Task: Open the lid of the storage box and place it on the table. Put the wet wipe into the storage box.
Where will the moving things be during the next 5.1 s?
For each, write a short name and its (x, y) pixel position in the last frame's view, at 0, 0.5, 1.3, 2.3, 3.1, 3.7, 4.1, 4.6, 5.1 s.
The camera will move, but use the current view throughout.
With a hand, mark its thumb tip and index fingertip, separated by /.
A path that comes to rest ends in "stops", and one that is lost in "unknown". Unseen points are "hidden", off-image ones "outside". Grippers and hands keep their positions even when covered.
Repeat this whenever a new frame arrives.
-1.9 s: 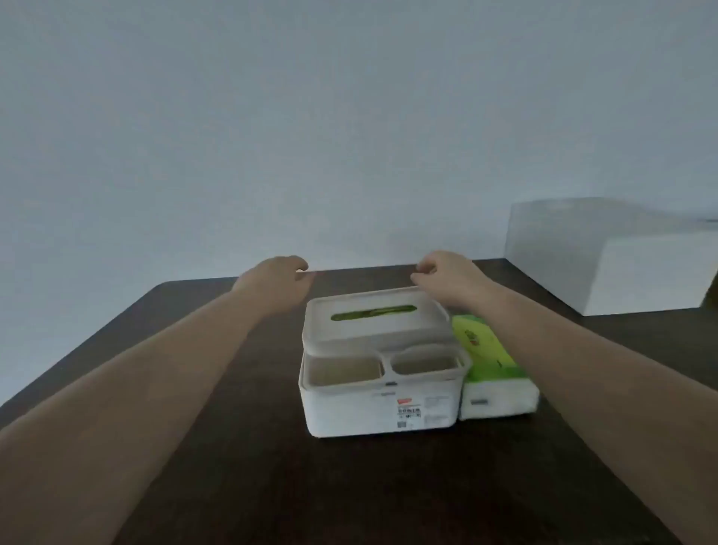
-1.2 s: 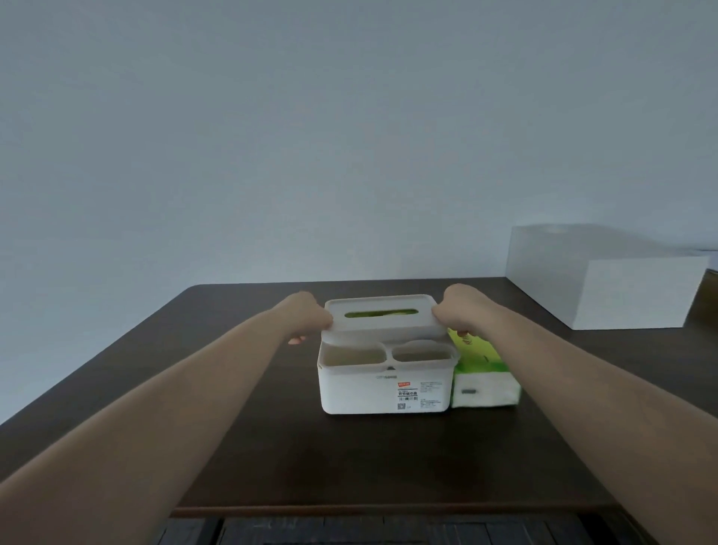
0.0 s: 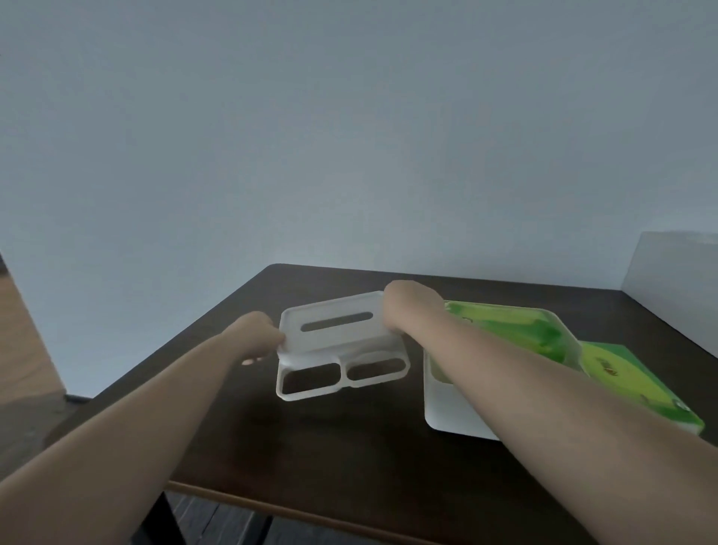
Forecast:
white slotted storage box lid: (340, 343) (335, 360) (342, 363) stops
green wet wipe pack: (505, 331) (505, 331) (505, 331) (523, 291) (489, 297) (476, 298) stops
green and white wipe pack: (632, 384) (632, 384) (632, 384) (654, 413) (628, 311) (539, 269) (518, 332) (518, 338) (522, 329)
left hand: (269, 340)/(267, 350) (271, 347)/(267, 357) (404, 292)/(398, 309) (460, 260)/(459, 261) (435, 287)/(433, 291) (406, 296)/(406, 304) (380, 304)/(381, 316) (338, 311)/(337, 322) (291, 322)/(277, 325)
right hand: (401, 317)/(398, 320) (395, 340)/(394, 342) (507, 280)/(506, 290) (584, 363)/(595, 345) (578, 301)/(608, 251) (502, 291)/(477, 218) (490, 355)/(442, 294) (463, 318)/(450, 294) (375, 314)/(364, 292)

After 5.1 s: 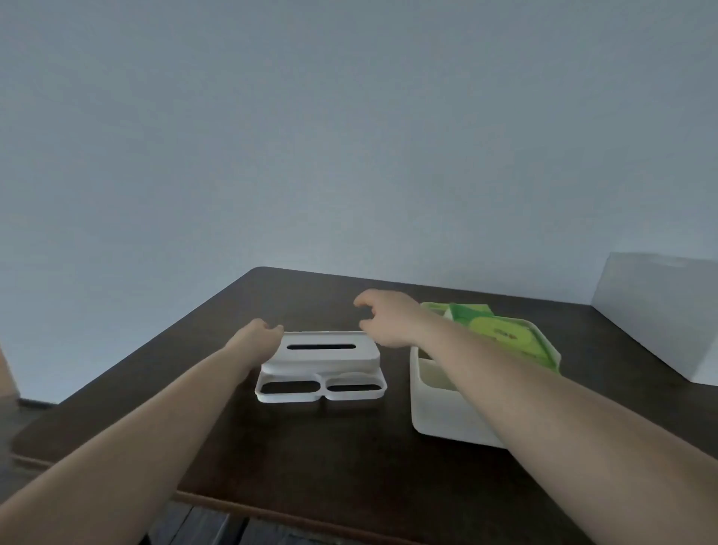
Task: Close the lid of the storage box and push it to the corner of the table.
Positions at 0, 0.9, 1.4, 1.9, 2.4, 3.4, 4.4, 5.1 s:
white slotted storage box lid: (321, 363) (332, 325) (446, 315) (462, 344) (456, 348) stops
left hand: (278, 325)/(264, 328) (302, 291)/(298, 308) (410, 286)/(415, 299) (433, 309)/(440, 315) (424, 319)/(430, 317) (416, 324)/(437, 324) (419, 303)/(419, 314) (446, 326)/(417, 327)
right hand: (365, 319)/(354, 298) (369, 297)/(375, 277) (507, 287)/(512, 291) (536, 327)/(538, 333) (527, 330)/(531, 336) (540, 333)/(528, 340) (531, 315)/(527, 331) (523, 326)/(529, 329)

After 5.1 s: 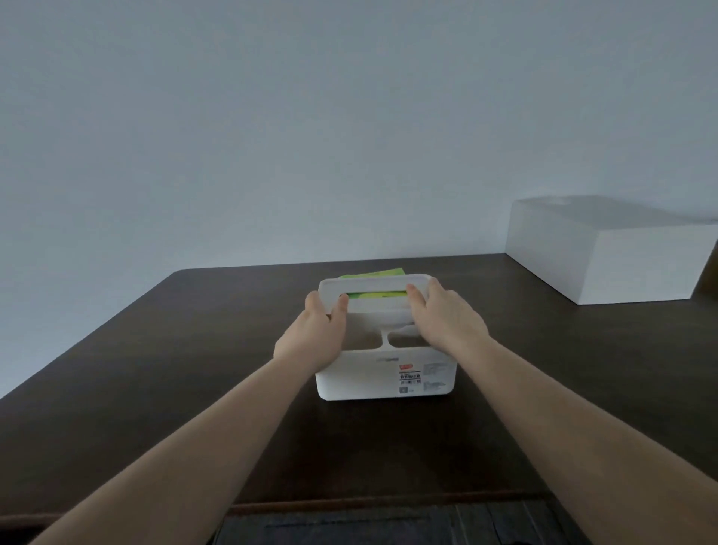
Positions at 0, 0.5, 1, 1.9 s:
white slotted storage box lid: (380, 314) (382, 313) (383, 313) (485, 242)
white storage box: (385, 360) (385, 360) (384, 359) (484, 272)
green and white wipe pack: (378, 296) (378, 296) (378, 296) (496, 224)
left hand: (340, 294)/(320, 302) (326, 320)/(326, 331) (310, 348)/(316, 367) (435, 279)/(438, 284)
right hand: (412, 281)/(426, 284) (424, 299)/(435, 289) (458, 347)/(449, 356) (533, 265)/(527, 269)

